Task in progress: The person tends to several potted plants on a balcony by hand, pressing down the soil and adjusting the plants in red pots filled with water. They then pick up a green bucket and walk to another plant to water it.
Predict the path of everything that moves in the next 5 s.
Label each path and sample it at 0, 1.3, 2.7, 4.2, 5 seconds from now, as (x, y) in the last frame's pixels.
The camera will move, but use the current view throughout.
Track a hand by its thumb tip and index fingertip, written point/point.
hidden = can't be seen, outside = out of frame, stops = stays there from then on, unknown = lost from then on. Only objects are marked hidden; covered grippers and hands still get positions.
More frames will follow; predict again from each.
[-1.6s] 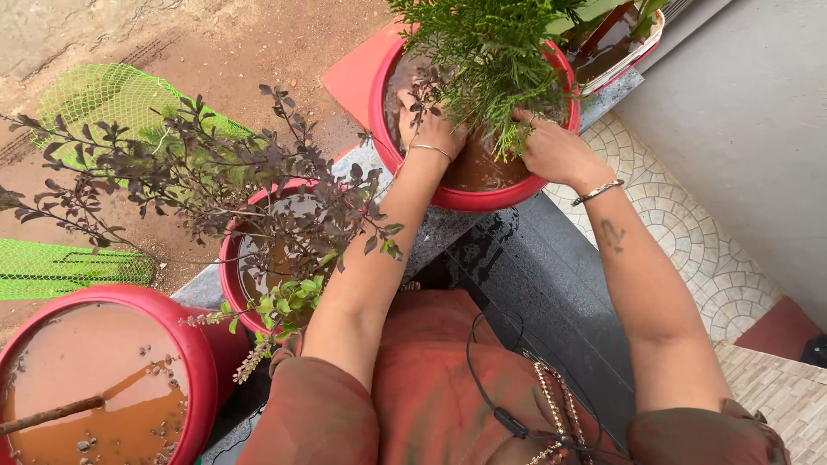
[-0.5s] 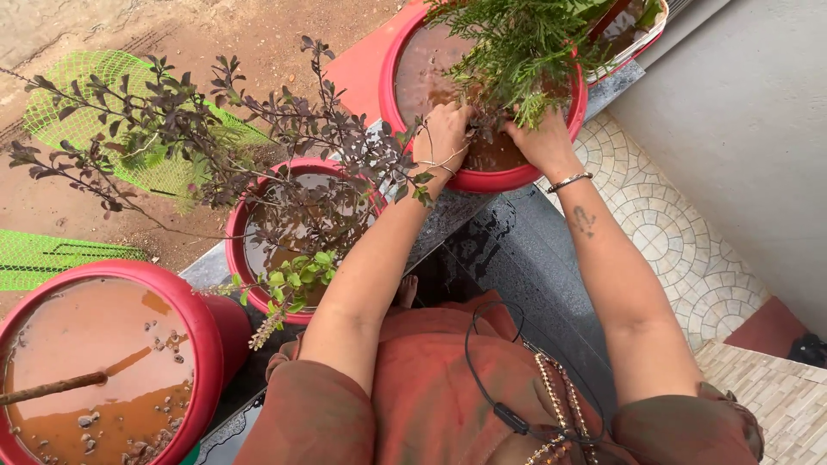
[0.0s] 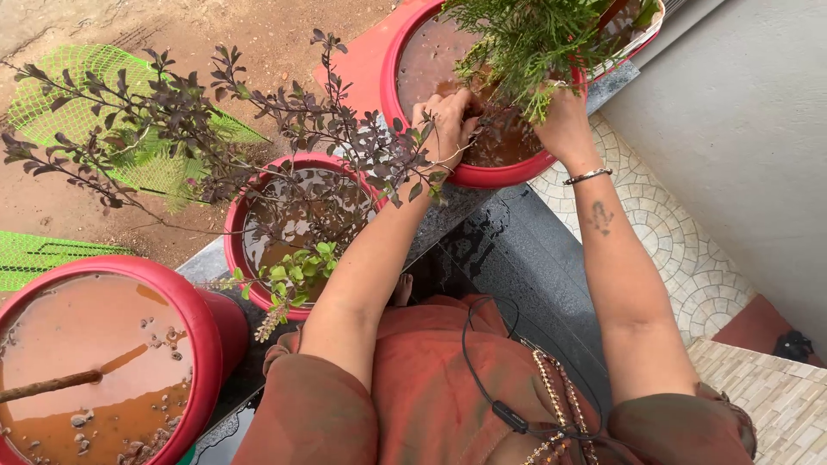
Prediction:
right hand: (533, 113)/(546, 95) (469, 116)/(472, 108) (547, 135)/(555, 127) (538, 131)/(541, 121) (589, 134)/(590, 128)

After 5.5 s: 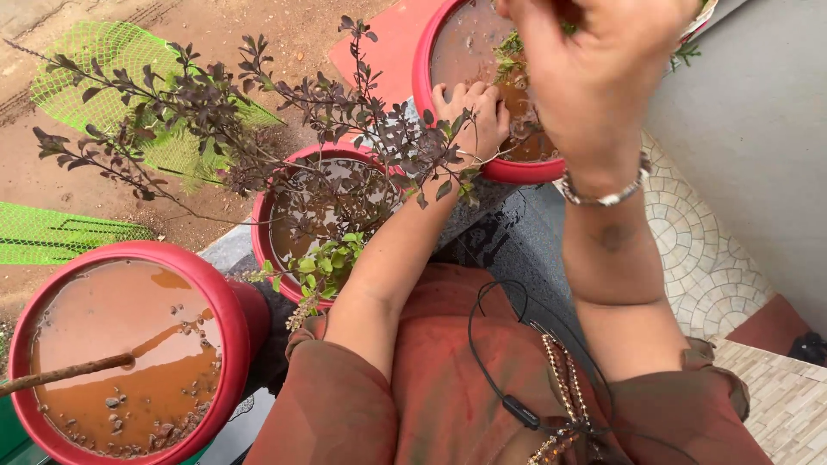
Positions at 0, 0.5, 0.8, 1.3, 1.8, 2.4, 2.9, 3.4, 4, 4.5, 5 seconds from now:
left hand: (500, 105)/(495, 99) (519, 122)/(504, 87) (517, 114)/(495, 81) (527, 111)/(501, 78) (523, 111)/(499, 77) (501, 111)/(506, 98) (502, 104)/(504, 74) (502, 104)/(499, 83) (508, 111)/(504, 89) (518, 115)/(497, 78) (527, 119)/(502, 95)

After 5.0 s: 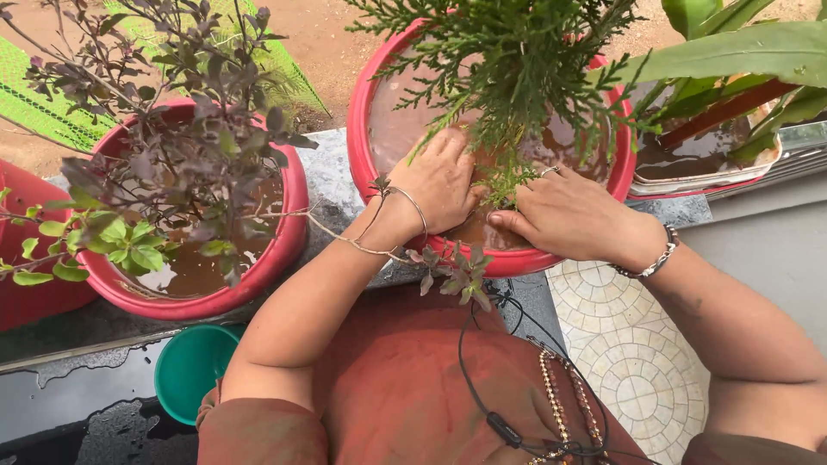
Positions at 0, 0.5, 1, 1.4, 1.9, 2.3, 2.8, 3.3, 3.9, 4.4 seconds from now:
left hand: (481, 191)/(466, 151) (472, 167)/(472, 106) (472, 167)/(469, 107) (471, 171)/(477, 119) (468, 187)/(472, 164) (468, 171)/(471, 139) (457, 169)/(455, 125) (463, 115)/(469, 71) (465, 164)/(461, 123) (458, 126)/(448, 65)
right hand: (500, 220)/(539, 215) (515, 216)/(535, 212) (551, 124)/(582, 98) (545, 150)/(565, 124) (523, 227)/(549, 234) (508, 215)/(493, 186) (501, 227)/(503, 180) (537, 136)/(549, 120) (550, 179)/(548, 129) (559, 110)/(567, 91)

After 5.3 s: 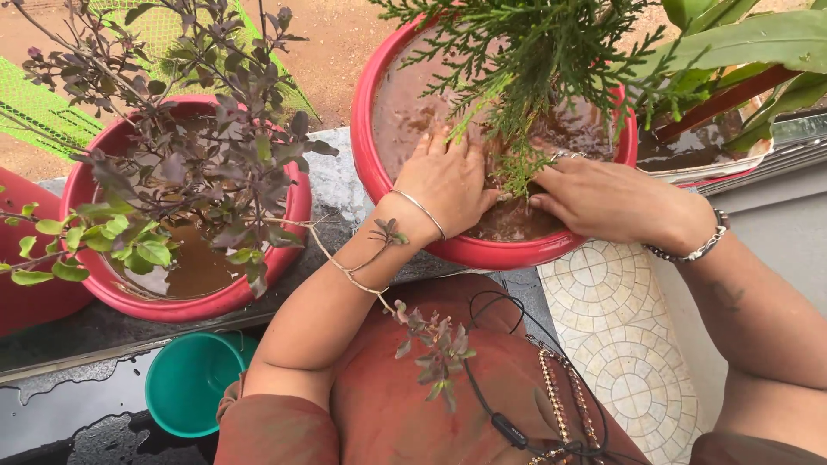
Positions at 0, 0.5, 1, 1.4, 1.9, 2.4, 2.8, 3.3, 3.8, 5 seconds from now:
left hand: (496, 191)/(463, 135) (490, 207)/(464, 162) (489, 196)/(489, 127) (495, 185)/(499, 147) (499, 188)/(498, 150) (497, 187)/(503, 145) (492, 165)/(501, 134) (480, 177)/(494, 147) (484, 175)/(494, 153) (494, 216)/(505, 161)
right hand: (541, 202)/(546, 175) (566, 203)/(557, 194) (547, 196)/(550, 174) (551, 179)/(549, 165) (551, 185)/(553, 176) (561, 191)/(539, 182) (415, 119)/(364, 56) (558, 227)/(542, 197) (521, 195)/(527, 163) (569, 233)/(527, 211)

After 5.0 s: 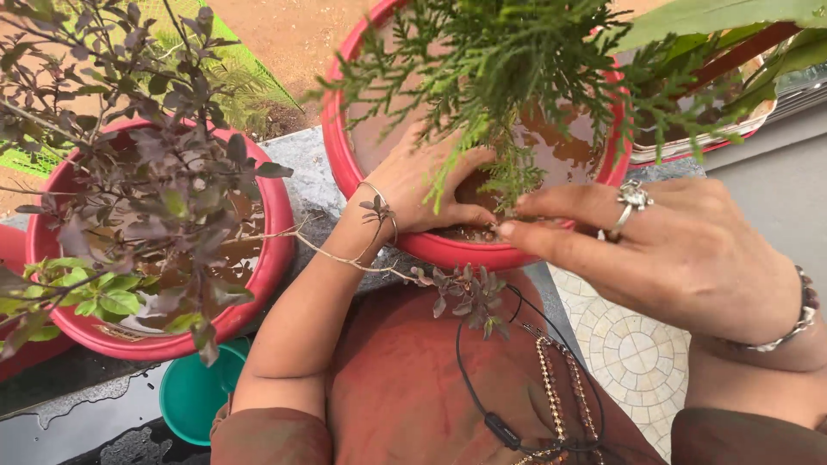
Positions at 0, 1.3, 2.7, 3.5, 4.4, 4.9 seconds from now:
left hand: (483, 213)/(490, 153) (460, 142)/(462, 106) (476, 172)/(477, 140) (470, 165)/(470, 131) (453, 163)/(459, 125) (459, 162)/(469, 120)
right hand: (563, 242)/(515, 223) (547, 192)/(535, 151) (439, 145)/(418, 115) (537, 204)/(540, 177) (479, 171)/(481, 140) (526, 172)/(524, 133)

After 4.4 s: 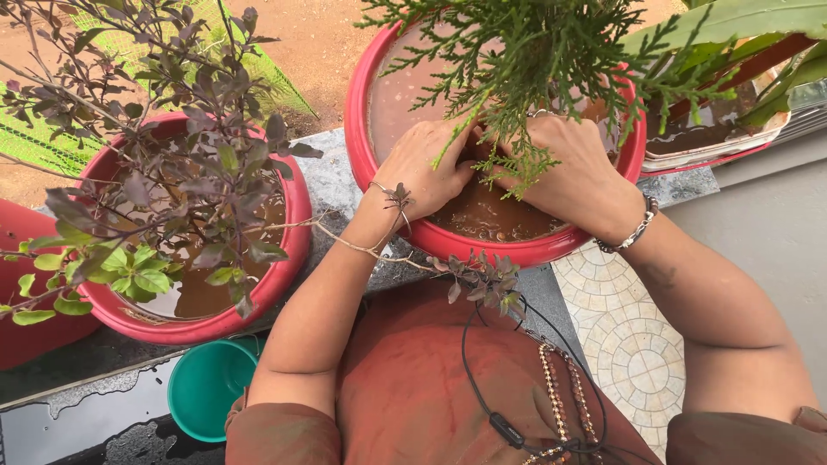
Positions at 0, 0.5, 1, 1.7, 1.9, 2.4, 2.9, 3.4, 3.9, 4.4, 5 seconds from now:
left hand: (467, 165)/(474, 128) (473, 164)/(484, 124) (481, 170)/(494, 152) (477, 168)/(486, 139) (468, 167)/(482, 128) (474, 161)/(483, 120) (490, 188)/(495, 146) (479, 157)/(474, 111) (473, 159)/(484, 137) (602, 183)/(593, 163) (643, 192)/(663, 139)
right hand: (492, 173)/(495, 143) (539, 175)/(538, 138) (560, 196)/(539, 153) (619, 221)/(591, 191) (562, 200)/(561, 164) (545, 169)/(535, 141) (559, 163)/(536, 138) (524, 202)/(542, 166) (544, 184)/(539, 166) (663, 152)/(664, 129) (634, 174)/(652, 142)

